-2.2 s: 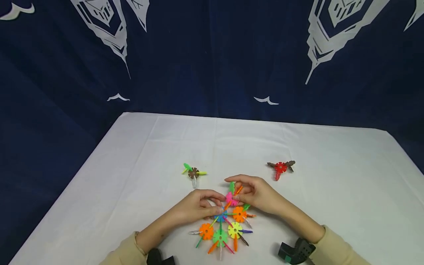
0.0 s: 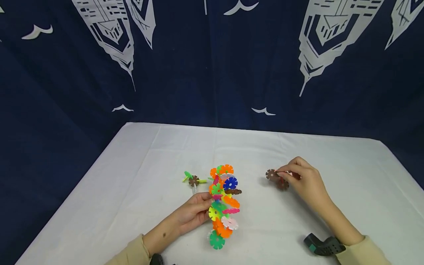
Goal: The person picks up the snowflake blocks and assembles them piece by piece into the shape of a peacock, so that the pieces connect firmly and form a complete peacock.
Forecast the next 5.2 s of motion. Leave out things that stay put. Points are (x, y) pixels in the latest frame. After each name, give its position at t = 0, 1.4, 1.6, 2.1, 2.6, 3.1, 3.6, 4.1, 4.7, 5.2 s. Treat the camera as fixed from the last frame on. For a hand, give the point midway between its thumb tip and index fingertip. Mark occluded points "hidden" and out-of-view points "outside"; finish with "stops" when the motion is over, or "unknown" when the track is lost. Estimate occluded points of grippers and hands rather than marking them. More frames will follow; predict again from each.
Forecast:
large multicolored snowflake block fan: (223, 204) (213, 214) (214, 214) (215, 213) (216, 216) (221, 212) (219, 211) (219, 212) (236, 213) (233, 217)
small red and brown snowflake block piece: (280, 178) (238, 211) (238, 210) (238, 210) (237, 211) (237, 208) (241, 209) (242, 212) (255, 207) (253, 210)
left hand: (223, 200) (224, 204) (224, 203) (225, 202) (225, 204) (228, 202) (226, 200) (229, 204) (233, 210) (230, 206)
right hand: (283, 175) (245, 209) (245, 208) (246, 208) (245, 207) (245, 206) (247, 205) (244, 206) (250, 208) (248, 207)

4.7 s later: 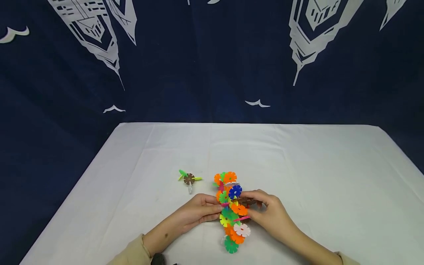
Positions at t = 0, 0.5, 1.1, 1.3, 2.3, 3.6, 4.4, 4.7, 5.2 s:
large multicolored snowflake block fan: (231, 211) (227, 214) (229, 218) (228, 216) (228, 215) (240, 206) stops
small red and brown snowflake block piece: (250, 203) (247, 206) (248, 207) (250, 207) (249, 210) (255, 206) stops
left hand: (228, 208) (225, 203) (229, 211) (226, 210) (226, 209) (187, 173) (189, 179) (189, 181) (193, 175)
right hand: (245, 204) (243, 204) (245, 205) (245, 205) (242, 208) (251, 200) (250, 200) (253, 201) (254, 202)

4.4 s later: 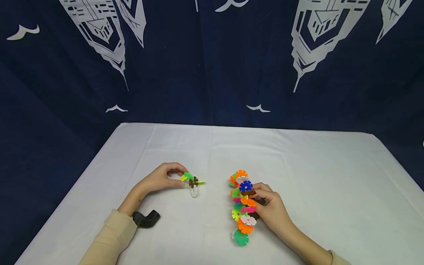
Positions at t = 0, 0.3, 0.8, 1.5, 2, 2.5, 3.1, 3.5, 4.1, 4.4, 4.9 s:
large multicolored snowflake block fan: (243, 208) (244, 208) (243, 207) (239, 209) (237, 211) (235, 212) (236, 212) (235, 212) (235, 211) (237, 200) (235, 175)
small red and brown snowflake block piece: (258, 207) (259, 208) (258, 207) (255, 208) (253, 209) (250, 211) (251, 211) (251, 211) (250, 211) (252, 196) (235, 159)
small green, yellow, brown and white snowflake block piece: (193, 183) (192, 187) (193, 187) (215, 215) (216, 213) (215, 211) (216, 209) (215, 209) (216, 208) (218, 204) (224, 187)
left hand: (190, 179) (191, 182) (194, 176) (225, 204) (226, 201) (226, 197) (228, 205) (226, 205) (230, 205) (226, 196) (222, 161)
right hand: (251, 201) (254, 202) (254, 203) (248, 202) (245, 204) (242, 206) (244, 204) (245, 205) (243, 205) (244, 192) (238, 169)

